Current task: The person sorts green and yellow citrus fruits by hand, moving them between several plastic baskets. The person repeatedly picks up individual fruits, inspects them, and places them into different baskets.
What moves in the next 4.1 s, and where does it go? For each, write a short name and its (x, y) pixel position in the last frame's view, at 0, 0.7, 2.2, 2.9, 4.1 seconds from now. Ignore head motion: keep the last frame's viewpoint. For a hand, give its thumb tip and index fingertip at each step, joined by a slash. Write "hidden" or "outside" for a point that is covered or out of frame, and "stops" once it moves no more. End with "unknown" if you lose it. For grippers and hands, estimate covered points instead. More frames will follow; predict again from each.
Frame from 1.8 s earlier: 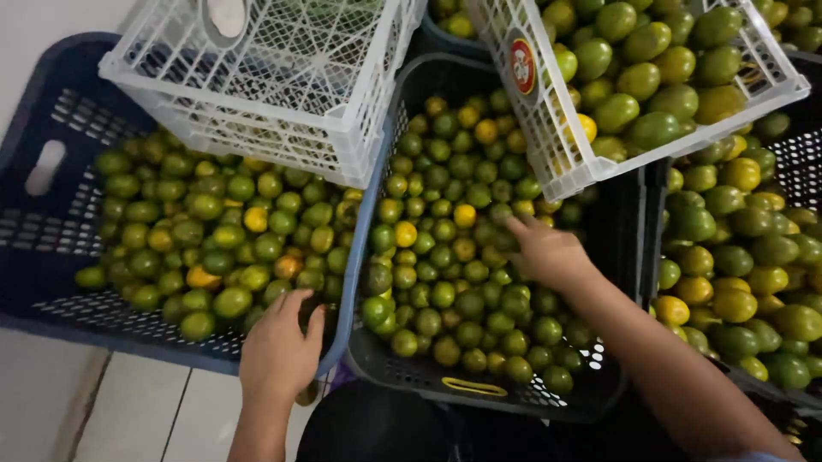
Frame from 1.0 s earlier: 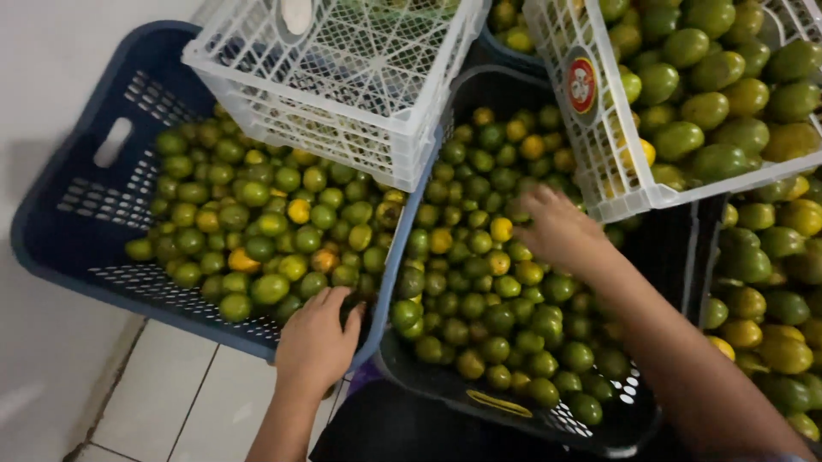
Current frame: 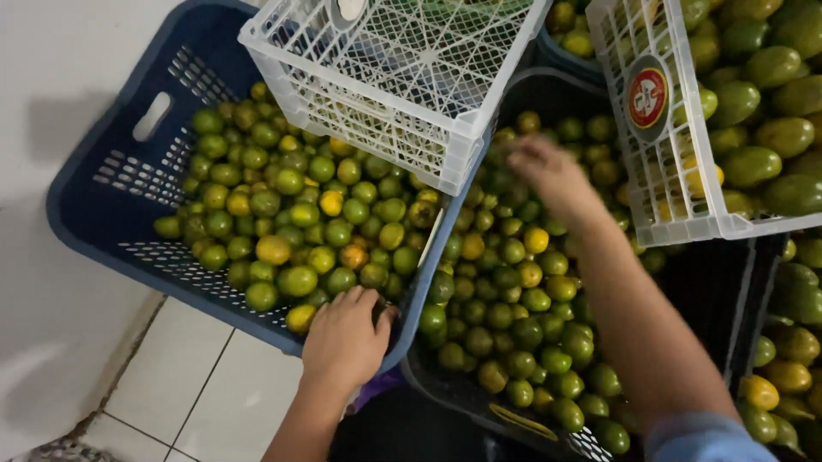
right hand: (515, 157)/(503, 150) (506, 203)/(498, 162) (485, 229)/(488, 203) (466, 248)/(469, 205) (494, 221)/(496, 199)

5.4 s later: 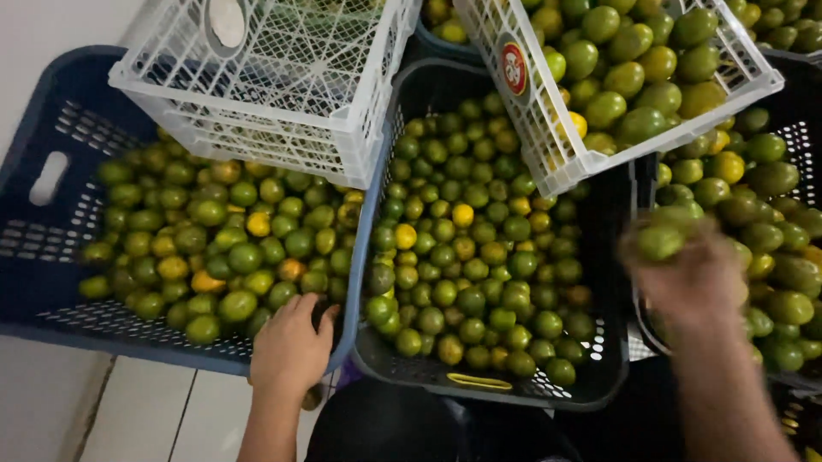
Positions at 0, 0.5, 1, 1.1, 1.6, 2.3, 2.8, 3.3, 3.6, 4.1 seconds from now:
bright yellow citrus fruit: (405, 236) (405, 236) (405, 236) (405, 236) (413, 237) (317, 303) (312, 309) (301, 307) (304, 313) (202, 379)
left hand: (330, 312)/(318, 298) (325, 311)/(316, 303) (321, 309)/(315, 300) (321, 309)/(314, 300) (321, 309)/(314, 300) (340, 333)/(290, 279) (337, 313)/(297, 297) (319, 311)/(289, 291) (321, 309)/(302, 292) (220, 367)/(184, 367)
right hand: (630, 239)/(651, 223) (550, 238)/(547, 225) (444, 258)/(453, 233) (451, 244)/(455, 224) (408, 248)/(413, 225) (307, 314)/(317, 295) (428, 253)/(416, 239) (410, 288)/(421, 250) (369, 272)/(367, 208) (437, 299)/(435, 274)

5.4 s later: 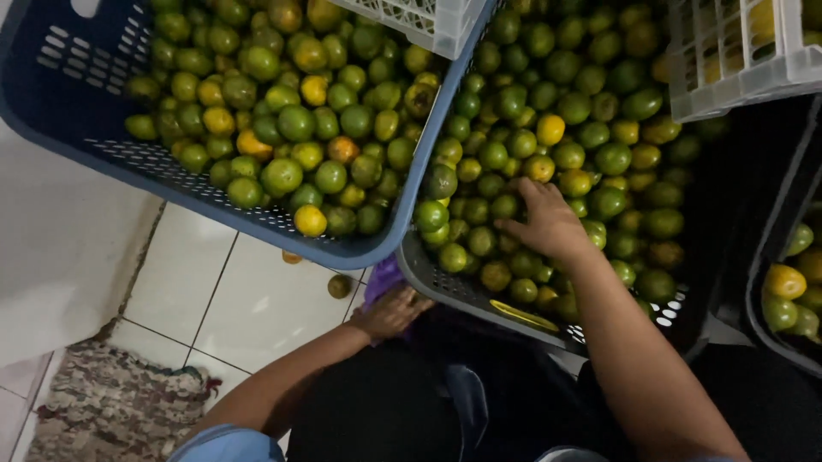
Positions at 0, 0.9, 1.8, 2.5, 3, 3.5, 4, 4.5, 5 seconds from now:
dull green citrus fruit: (506, 208) (490, 217) hidden hidden hidden hidden hidden hidden hidden
dark green citrus fruit: (439, 181) (439, 181) (439, 181) (439, 181) (439, 181) (447, 200) (339, 69) hidden hidden
bright green citrus fruit: (430, 216) (430, 216) (430, 216) (430, 216) (430, 216) (443, 245) (301, 128) hidden hidden
left hand: (426, 312)/(444, 305) (336, 322)/(349, 318) (479, 284)/(489, 259) (351, 188)/(348, 154) (348, 190)/(344, 160) (337, 187)/(342, 161) (297, 203)/(270, 167) (298, 200)/(275, 162) (293, 197)/(278, 161)
right hand: (499, 224)/(512, 190) (503, 210)/(502, 189) (506, 150)/(482, 122) (461, 194)/(453, 151) (426, 248)/(442, 183) (445, 232)/(443, 179) (461, 198)/(455, 139) (452, 256)/(472, 204) (455, 246)/(451, 213)

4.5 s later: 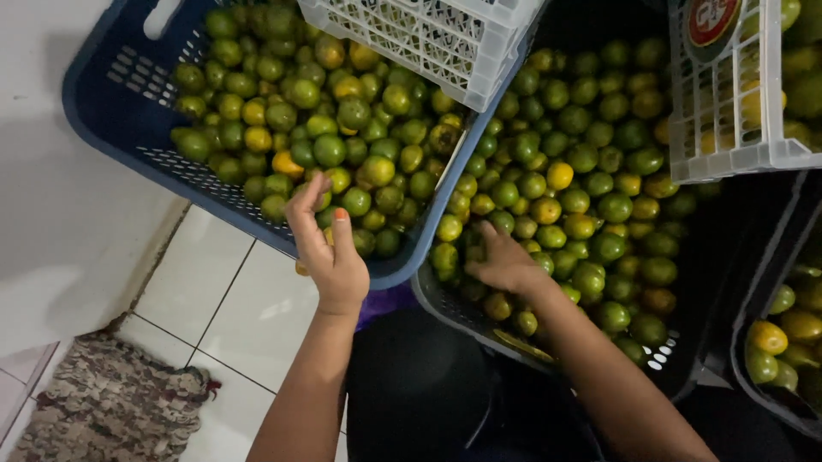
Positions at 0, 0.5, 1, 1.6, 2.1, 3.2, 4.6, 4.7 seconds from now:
olive green citrus fruit: hidden hidden hidden hidden hidden hidden (651, 263) (671, 255)
left hand: (335, 209)/(318, 174) (332, 206)/(321, 174) (332, 207)/(320, 175) (334, 210)/(321, 177) (332, 207)/(323, 177) (339, 210)/(328, 180) (691, 240)/(690, 185) (681, 240)/(682, 183)
right hand: (457, 273)/(478, 226) (464, 263)/(461, 233) (522, 270)/(524, 242) (451, 252)/(463, 213) (462, 172)/(451, 165) (516, 239)/(516, 227) (756, 223)/(657, 189) (743, 225)/(664, 191)

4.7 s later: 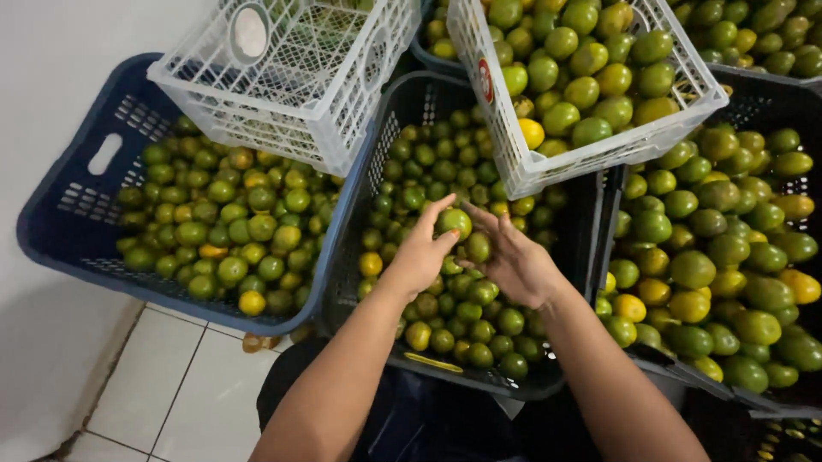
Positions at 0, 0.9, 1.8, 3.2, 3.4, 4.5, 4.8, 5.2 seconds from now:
large glossy green citrus fruit: (453, 225) (390, 185) (405, 183) (368, 192) (374, 192) (390, 196) (382, 194) (383, 194)
left hand: (457, 230)/(456, 193) (368, 181)/(387, 166) (391, 167)/(408, 162) (360, 188)/(364, 171) (367, 187)/(371, 168) (381, 191)/(386, 173) stops
right hand: (501, 212)/(464, 203) (474, 297)/(477, 264) (494, 228)/(460, 232) (453, 302)/(454, 273) (441, 316)/(423, 296) (630, 234)/(642, 216) (479, 314)/(465, 289) (472, 318)/(452, 299)

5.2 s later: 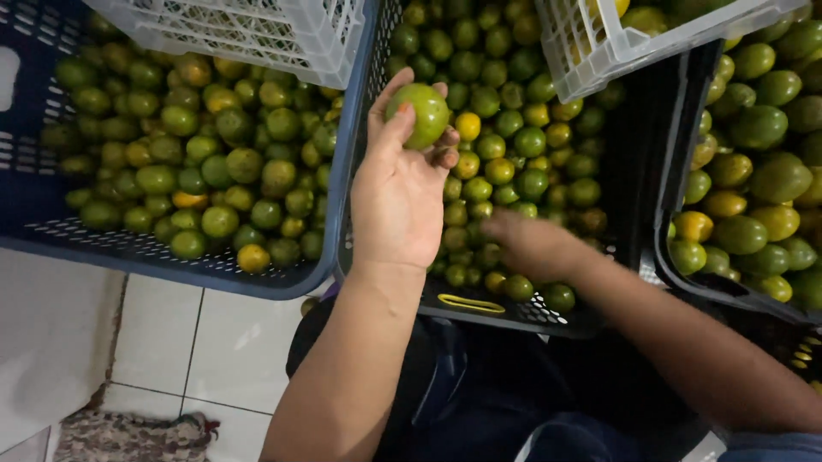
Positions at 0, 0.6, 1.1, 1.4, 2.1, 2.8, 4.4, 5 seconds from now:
large glossy green citrus fruit: (417, 115) (391, 109) (384, 106) (205, 171) hidden hidden hidden hidden
left hand: (407, 112)/(408, 81) (378, 103)/(377, 72) (362, 93)/(373, 73) (180, 155)/(196, 125) (184, 251)/(178, 229) (272, 193)/(252, 149) (324, 51)/(318, 43) (318, 83)/(309, 68)
right hand: (509, 252)/(484, 231) (498, 280)/(468, 256) (501, 266)/(481, 226) (704, 215)/(710, 162) (424, 187)/(418, 154) (427, 225)/(427, 193) unknown

